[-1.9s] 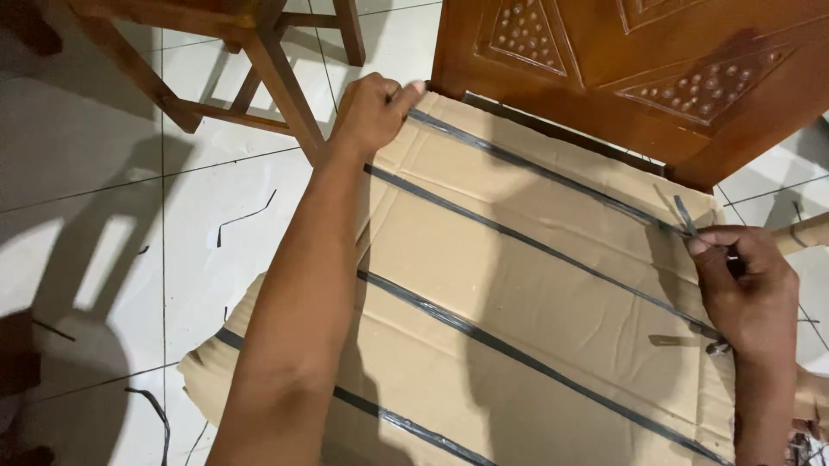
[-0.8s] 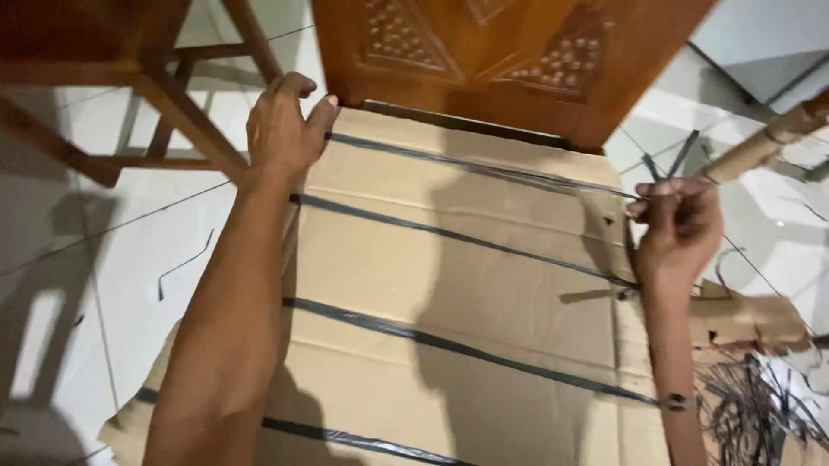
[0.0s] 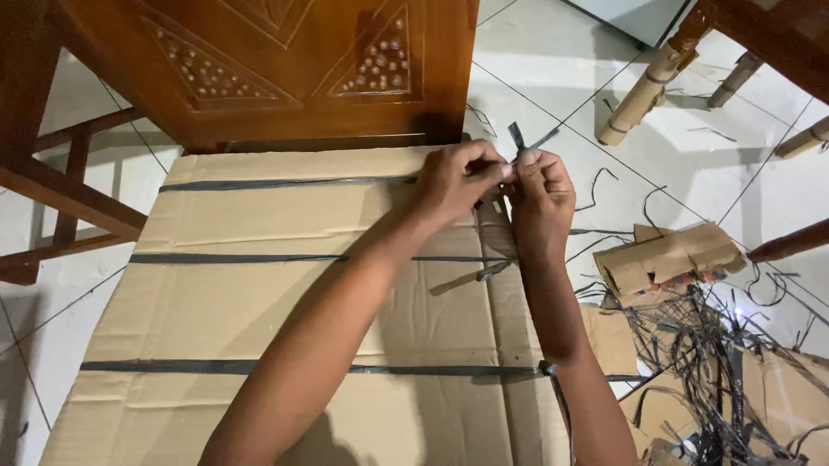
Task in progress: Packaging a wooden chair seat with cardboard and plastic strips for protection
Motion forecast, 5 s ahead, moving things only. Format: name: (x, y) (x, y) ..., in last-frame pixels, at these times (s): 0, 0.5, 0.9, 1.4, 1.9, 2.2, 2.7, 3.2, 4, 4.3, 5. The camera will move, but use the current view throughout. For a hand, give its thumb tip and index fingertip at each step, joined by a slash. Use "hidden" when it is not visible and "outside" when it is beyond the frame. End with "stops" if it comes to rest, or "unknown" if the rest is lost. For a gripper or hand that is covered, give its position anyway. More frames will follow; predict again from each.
left hand: (504, 169)/(503, 163) (484, 162)/(488, 163) (491, 163)/(494, 167) (489, 162)/(497, 162) (490, 164)/(497, 165) (492, 163)/(497, 167) (489, 161)/(496, 161) stops
right hand: (531, 155)/(524, 162) (533, 177)/(532, 187) (530, 186)/(530, 192) (544, 183)/(531, 184) (525, 176)/(504, 179) (530, 159)/(512, 187) (528, 174)/(512, 187) (524, 176)/(506, 167) (511, 184)/(497, 182) (510, 190)/(506, 193) (501, 192)/(497, 196)

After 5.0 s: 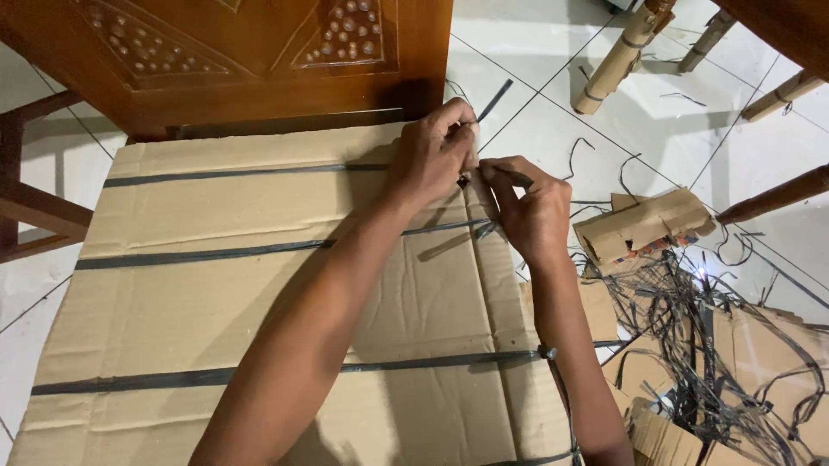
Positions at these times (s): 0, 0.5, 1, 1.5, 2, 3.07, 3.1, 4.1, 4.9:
left hand: (470, 131)/(479, 134) (463, 160)/(456, 157) (475, 159)/(471, 154) (469, 162)/(466, 161) (470, 156)/(467, 161) (470, 157)/(469, 153) (470, 157)/(470, 154) (462, 165)/(454, 159) (474, 181)/(477, 159)
right hand: (488, 167)/(483, 172) (490, 168)/(486, 170) (495, 169)/(487, 173) (489, 168)/(482, 171) (488, 147)/(492, 145) (491, 157)/(477, 168) (491, 157)/(477, 168) (493, 165)/(488, 179) (541, 141)/(522, 160)

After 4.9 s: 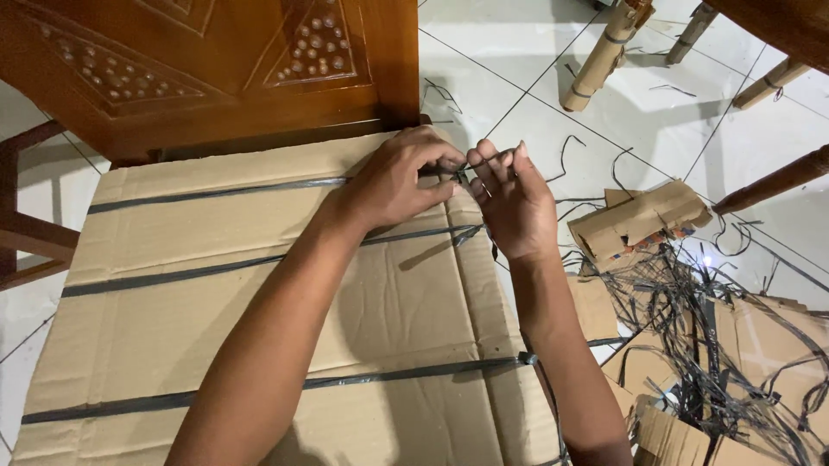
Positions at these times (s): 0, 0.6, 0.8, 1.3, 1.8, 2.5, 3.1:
left hand: (456, 188)/(457, 166) (463, 166)/(466, 169) (466, 169)/(468, 171) (464, 170)/(458, 180) (462, 173)/(458, 181) (460, 209)/(464, 199) (461, 264)/(465, 236)
right hand: (521, 145)/(503, 164) (527, 151)/(507, 164) (528, 147)/(507, 159) (512, 132)/(504, 160) (512, 154)/(503, 165) (494, 258)/(487, 240) (498, 244)/(495, 246)

